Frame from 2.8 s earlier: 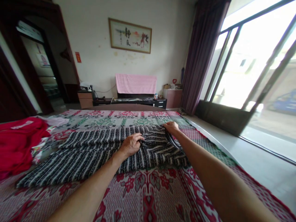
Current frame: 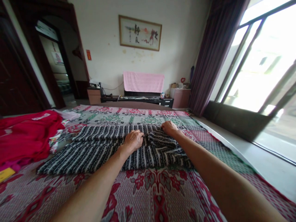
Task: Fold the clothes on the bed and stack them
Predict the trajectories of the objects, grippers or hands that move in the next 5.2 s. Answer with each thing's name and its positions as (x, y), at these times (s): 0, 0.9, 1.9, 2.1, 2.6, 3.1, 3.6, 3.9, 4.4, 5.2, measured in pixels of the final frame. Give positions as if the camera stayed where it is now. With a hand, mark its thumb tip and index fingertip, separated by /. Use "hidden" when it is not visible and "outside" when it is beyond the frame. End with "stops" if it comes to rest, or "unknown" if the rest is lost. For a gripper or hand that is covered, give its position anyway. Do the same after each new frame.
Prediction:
black and white striped sweater: (118, 146) (118, 146) (117, 146) (118, 146) (117, 145) (117, 145) (117, 145) (117, 145) (117, 145) (131, 146)

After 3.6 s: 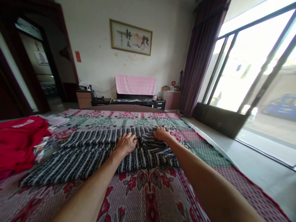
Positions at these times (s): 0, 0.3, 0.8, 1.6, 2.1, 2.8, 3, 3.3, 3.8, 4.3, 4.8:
black and white striped sweater: (109, 149) (109, 150) (109, 149) (124, 150) (125, 150) (129, 146) (130, 148) (130, 147) (129, 146) (139, 145) (141, 147)
right hand: (152, 131)/(154, 130) (146, 134)/(148, 131) (144, 141)/(142, 136) (145, 141)/(143, 136) (145, 142)/(143, 136) (88, 141)/(80, 140) (83, 149)/(77, 151) (84, 142)/(76, 143) (68, 134)/(64, 137) (107, 132)/(106, 129) (109, 139)/(111, 129)

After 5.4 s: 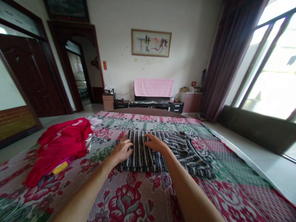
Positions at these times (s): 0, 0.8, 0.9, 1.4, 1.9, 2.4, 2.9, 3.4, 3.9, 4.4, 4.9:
left hand: (131, 149)/(134, 147) (136, 152)/(136, 144) (136, 152)/(136, 145) (139, 154)/(136, 145) (138, 154)/(136, 145) (138, 154)/(136, 145) (138, 154)/(136, 144) (138, 154)/(136, 144) (137, 149)/(135, 140) (136, 147)/(134, 140) (134, 148)/(130, 151)
right hand: (147, 145)/(144, 136) (150, 147)/(147, 141) (151, 147)/(148, 142) (142, 143)/(142, 137) (142, 144)/(143, 138) (149, 140)/(150, 138) (148, 140)/(147, 134) (148, 140)/(146, 133) (150, 140)/(146, 133) (153, 140)/(151, 136) (145, 142)/(147, 139)

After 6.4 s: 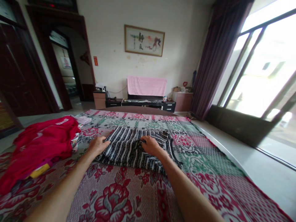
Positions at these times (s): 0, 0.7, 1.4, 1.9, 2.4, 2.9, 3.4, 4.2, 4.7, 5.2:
left hand: (109, 140)/(107, 141) (113, 147)/(107, 144) (112, 153)/(109, 139) (111, 153)/(107, 139) (106, 148)/(105, 140) (106, 149)/(105, 141) (106, 149)/(105, 142) (114, 157)/(114, 151) (103, 152)/(99, 152) (97, 158)/(102, 156)
right hand: (143, 143)/(140, 140) (135, 144)/(132, 139) (128, 153)/(127, 145) (128, 153)/(127, 145) (128, 153)/(128, 145) (127, 153)/(128, 145) (127, 153)/(128, 146) (131, 148)/(130, 141) (127, 130)/(125, 127) (126, 132)/(124, 132)

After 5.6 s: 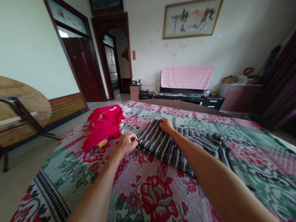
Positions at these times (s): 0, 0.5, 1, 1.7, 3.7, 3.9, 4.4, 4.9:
black and white striped sweater: (179, 149) (175, 148) (178, 148) (175, 147) (187, 153) (196, 154) stops
left hand: (135, 141)/(137, 141) (131, 140)/(133, 140) (139, 141)/(136, 143) (134, 135)/(134, 139) (156, 136)/(154, 135) (172, 146)/(172, 142) (163, 157)/(172, 148) (167, 150)/(168, 146)
right hand: (161, 123)/(159, 122) (157, 121)/(154, 119) (161, 124)/(160, 122) (156, 122)/(153, 118) (171, 124)/(165, 125) (184, 120)/(174, 123) (183, 131)/(187, 122) (189, 134)/(188, 123)

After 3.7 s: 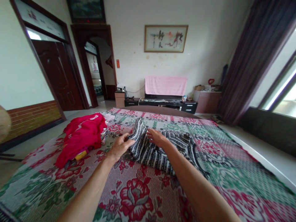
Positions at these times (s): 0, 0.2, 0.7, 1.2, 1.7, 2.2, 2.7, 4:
black and white striped sweater: (163, 152) (169, 152) (171, 152) (171, 153) (169, 154) (169, 155) (162, 158) (161, 159)
left hand: (135, 140)/(134, 140) (148, 147)/(149, 144) (143, 159)/(151, 150) (146, 152)/(148, 149) (145, 157)/(138, 150) (144, 153)/(144, 149) (137, 135)/(136, 130) (135, 153)/(142, 149)
right hand: (150, 128)/(145, 130) (160, 124)/(153, 127) (161, 133)/(164, 125) (165, 136)/(164, 126) (160, 136)/(160, 132) (163, 137)/(169, 137) (171, 142)/(172, 146) (179, 146)/(171, 136)

